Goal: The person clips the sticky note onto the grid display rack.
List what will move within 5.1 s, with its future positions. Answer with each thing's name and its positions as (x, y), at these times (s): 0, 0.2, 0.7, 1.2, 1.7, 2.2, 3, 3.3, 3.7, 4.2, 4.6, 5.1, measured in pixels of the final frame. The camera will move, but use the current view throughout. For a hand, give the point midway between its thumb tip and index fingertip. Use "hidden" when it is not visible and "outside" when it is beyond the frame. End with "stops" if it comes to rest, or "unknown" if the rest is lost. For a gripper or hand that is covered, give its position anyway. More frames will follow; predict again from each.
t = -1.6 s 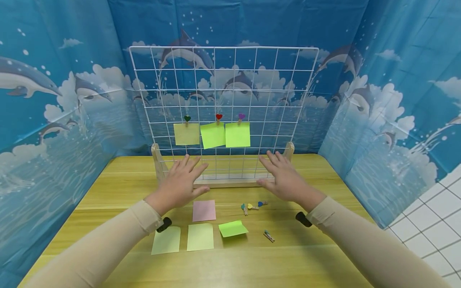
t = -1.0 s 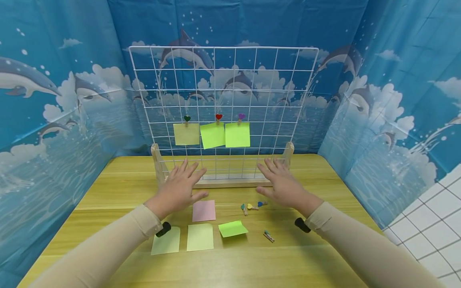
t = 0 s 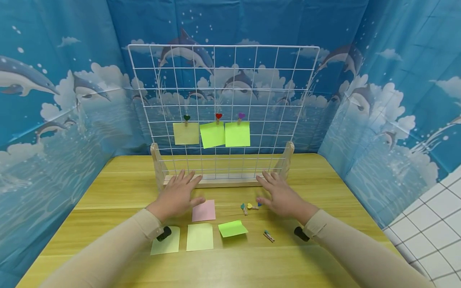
left hand: (211, 187) (210, 189) (209, 191) (210, 194) (213, 199) (209, 206) (209, 209) (209, 209) (210, 209) (209, 209) (210, 208) (209, 205)
right hand: (264, 188) (265, 189) (265, 193) (264, 198) (263, 200) (261, 204) (269, 206) stops

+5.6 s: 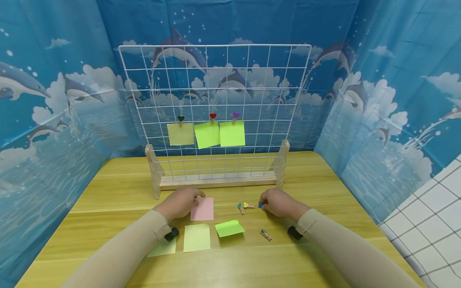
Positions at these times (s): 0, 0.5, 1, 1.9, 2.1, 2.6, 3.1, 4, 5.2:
pink sticky note: (202, 209) (210, 201) (219, 189) (242, 160) (248, 154) (253, 142) (255, 138) (257, 134) (258, 133)
left hand: (209, 200) (217, 191) (224, 182) (245, 152) (250, 145) (257, 133) (259, 127) stops

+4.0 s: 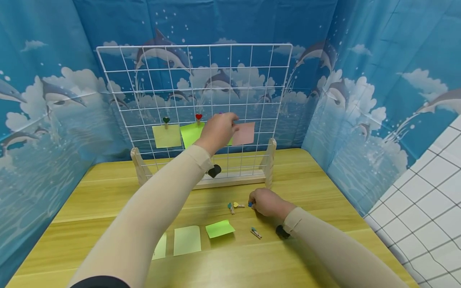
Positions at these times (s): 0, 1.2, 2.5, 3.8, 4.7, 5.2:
blue heart clothespin: (251, 204) (251, 204) (256, 186) (256, 132) (252, 118) (252, 117)
right hand: (258, 206) (258, 207) (262, 189) (263, 132) (260, 117) (258, 116)

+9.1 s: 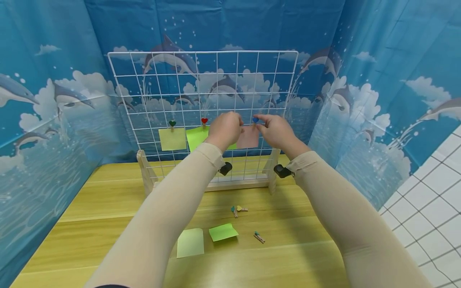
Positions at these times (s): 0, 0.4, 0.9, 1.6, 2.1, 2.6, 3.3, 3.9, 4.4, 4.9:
left hand: (251, 128) (251, 128) (252, 125) (239, 133) (216, 158) (194, 177) (180, 196) (173, 210) (169, 222) (167, 228)
right hand: (261, 120) (261, 120) (260, 120) (262, 117) (266, 130) (264, 153) (259, 174) (257, 194) (257, 213) (258, 224)

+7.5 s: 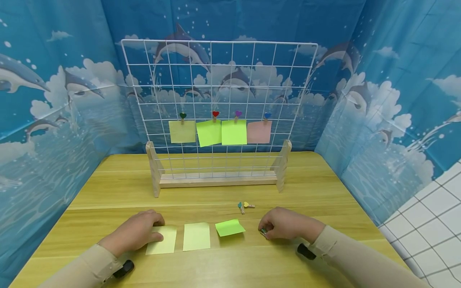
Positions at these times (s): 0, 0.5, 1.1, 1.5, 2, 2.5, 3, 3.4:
pale yellow sticky note: (161, 240) (161, 240) (164, 238) (165, 231) (168, 227) (166, 223) (168, 219) (171, 216)
teal heart clothespin: (264, 233) (265, 232) (265, 230) (265, 225) stops
left hand: (172, 233) (170, 234) (168, 227) (166, 219) (167, 215) (169, 212) (170, 210) (172, 206)
right hand: (269, 235) (271, 236) (272, 234) (272, 229) (270, 226) stops

